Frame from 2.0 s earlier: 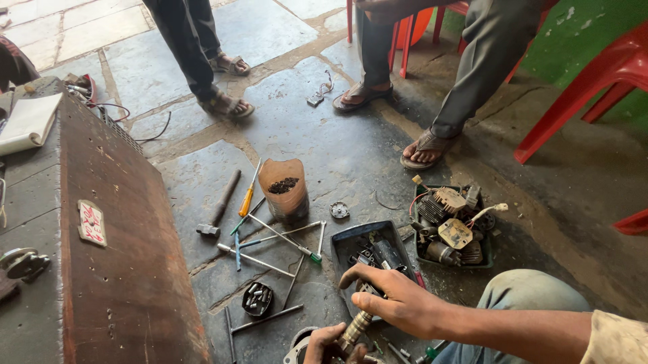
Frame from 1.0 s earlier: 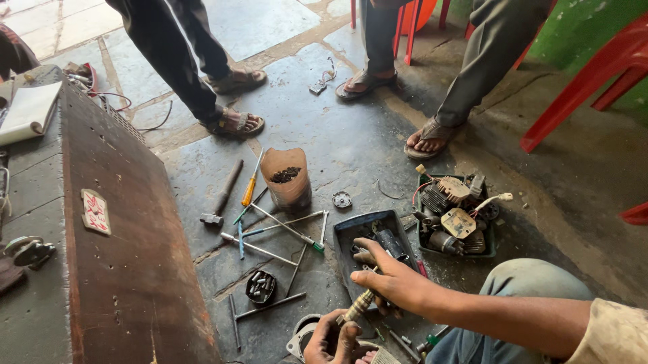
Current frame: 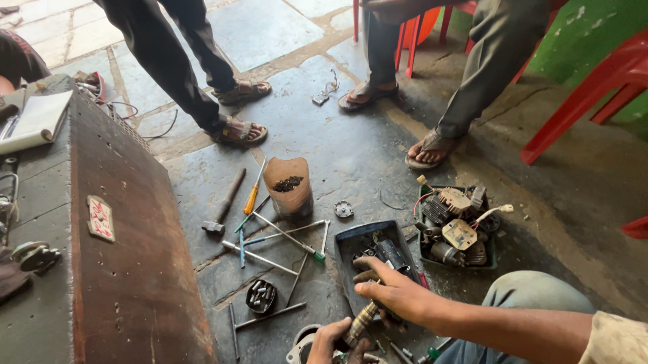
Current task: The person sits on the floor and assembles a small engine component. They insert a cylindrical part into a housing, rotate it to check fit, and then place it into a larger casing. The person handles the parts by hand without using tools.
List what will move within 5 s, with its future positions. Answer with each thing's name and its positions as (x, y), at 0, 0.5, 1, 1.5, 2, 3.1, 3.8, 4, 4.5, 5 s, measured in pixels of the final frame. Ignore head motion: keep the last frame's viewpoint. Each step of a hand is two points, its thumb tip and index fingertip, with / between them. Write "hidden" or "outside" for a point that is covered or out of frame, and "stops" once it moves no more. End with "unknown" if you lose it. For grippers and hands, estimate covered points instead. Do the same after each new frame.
starter motor assembly with metal shaft: (372, 303) (372, 306) (371, 308) (373, 308) (375, 309) (372, 313) (370, 318) (371, 316) (369, 316) (365, 317)
left hand: (370, 331)/(348, 311) (366, 330)/(351, 313) (350, 332)/(358, 329) (370, 337)/(353, 318) (354, 321)/(367, 323) (369, 339)/(360, 319) (370, 333)/(363, 319) (369, 337)/(363, 324) (368, 333)/(361, 320) (365, 334)/(357, 320)
right hand: (357, 286)/(354, 267) (359, 292)/(350, 286) (357, 295)/(351, 293) (360, 293)/(356, 292) (359, 301)/(355, 292) (358, 297)/(356, 297) (358, 303)/(356, 302) (357, 305)/(356, 303) (356, 305)/(355, 298) (352, 305)/(353, 298)

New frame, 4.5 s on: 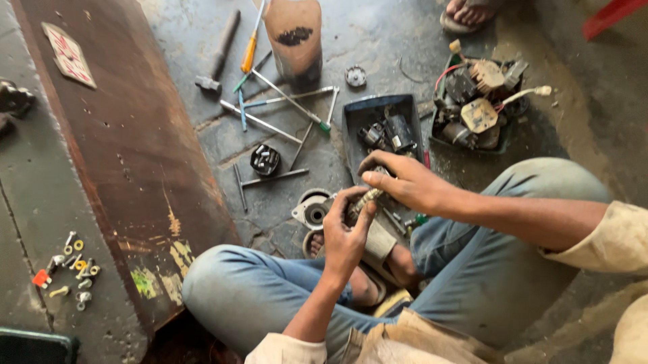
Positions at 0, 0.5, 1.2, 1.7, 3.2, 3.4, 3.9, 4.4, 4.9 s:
right hand: (367, 177)/(364, 171) (364, 178)/(363, 171) (364, 202)/(356, 163) (365, 203)/(356, 166) (362, 199)/(354, 162) (364, 196)/(355, 161) (369, 198)/(359, 166) (364, 203)/(353, 172) (365, 187)/(362, 171)

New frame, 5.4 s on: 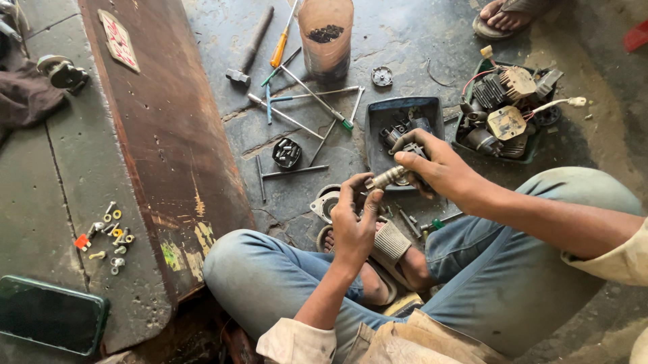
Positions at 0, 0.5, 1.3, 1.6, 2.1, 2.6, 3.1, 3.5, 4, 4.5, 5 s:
left hand: (379, 192)/(369, 177) (377, 188)/(376, 186) (368, 186)/(378, 206) (377, 189)/(379, 190) (386, 195)/(368, 168) (381, 194)/(368, 176) (380, 192)/(372, 175) (367, 192)/(373, 181) (368, 195)/(377, 182) (366, 197)/(380, 182) (366, 206)/(377, 192)
right hand: (399, 155)/(397, 154) (397, 161)/(395, 156) (394, 167)/(393, 163) (394, 165)/(394, 157) (398, 156)/(397, 154) (400, 155)/(398, 155) (401, 154)/(398, 153) (402, 156)/(398, 157) (404, 158)/(399, 163) (399, 161)/(395, 165) (396, 163)/(393, 168)

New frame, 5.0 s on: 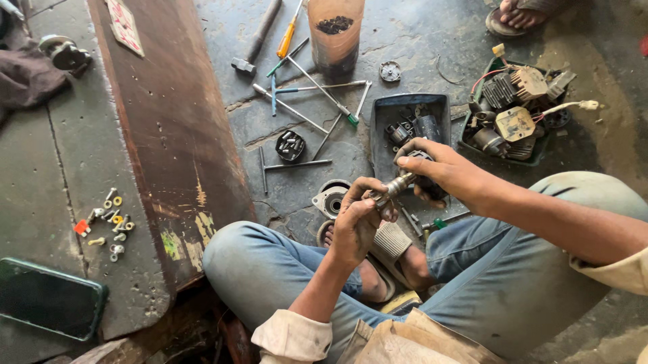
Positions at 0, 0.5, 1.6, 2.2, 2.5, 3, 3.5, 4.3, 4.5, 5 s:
starter motor assembly with metal shaft: (414, 176) (417, 174) (422, 175) (424, 176) (426, 175) (427, 176) stops
left hand: (369, 202)/(381, 189) (376, 205)/(386, 191) (385, 206)/(399, 196) (393, 218)/(406, 203) (396, 216)/(410, 206) (399, 227)/(416, 210) (405, 225)/(423, 212) (399, 231)/(427, 215) (396, 234)/(427, 216) (401, 238)/(428, 221)
right hand: (402, 160)/(397, 165) (407, 156)/(402, 167) (409, 155)/(405, 166) (411, 158)/(401, 167) (413, 159)/(402, 167) (412, 162)/(402, 171) (411, 165)/(401, 175) (413, 168)/(408, 177) (410, 169)/(406, 176) (407, 172)/(407, 176)

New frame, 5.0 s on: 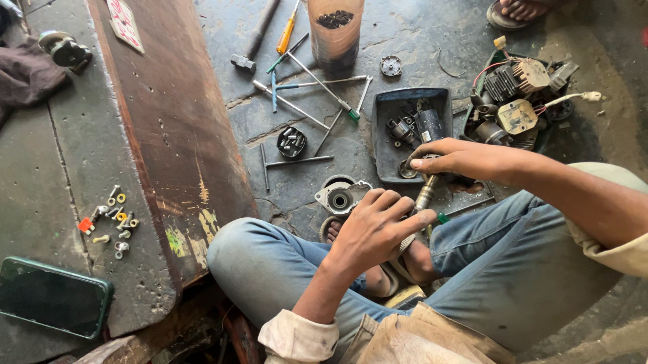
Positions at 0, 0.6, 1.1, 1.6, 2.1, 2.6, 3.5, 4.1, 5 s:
starter motor assembly with metal shaft: (433, 174) (432, 179) (431, 177) (430, 171) (425, 161) (428, 162) (426, 162) (414, 174) (396, 155)
left hand: (406, 231)/(434, 214) (411, 229)/(430, 216) (412, 227)/(428, 212) (399, 221)/(430, 201) (388, 191)/(401, 175) (400, 199)/(409, 183) (408, 202)/(406, 190) (406, 194)/(406, 179) (399, 167)/(394, 154)
right hand: (411, 165)/(411, 170) (414, 166)/(418, 168) (408, 168)/(414, 171) (409, 162)/(407, 165) (415, 157)/(405, 153) (418, 157)/(408, 156) (418, 157)/(407, 154) (404, 182)/(403, 158) (386, 164)/(391, 139)

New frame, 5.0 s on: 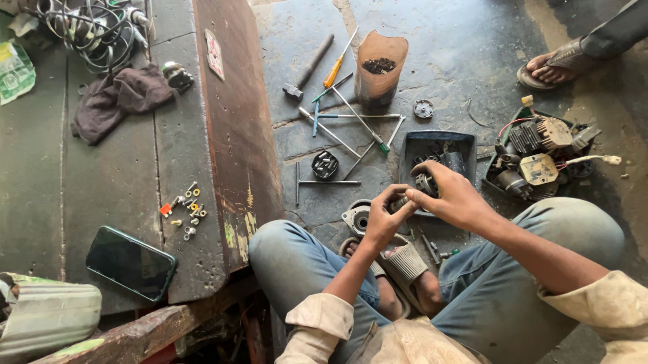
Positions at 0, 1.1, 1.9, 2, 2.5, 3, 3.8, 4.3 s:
starter motor assembly with metal shaft: (419, 188) (412, 195) stops
left hand: (420, 199)/(417, 187) (421, 204)/(412, 187) (404, 204)/(404, 186) (404, 205)/(405, 186) (417, 210)/(405, 183) (419, 212)/(407, 183) (418, 210)/(407, 183) (413, 202)/(404, 180)
right hand: (409, 195)/(417, 173) (404, 204)/(411, 177) stops

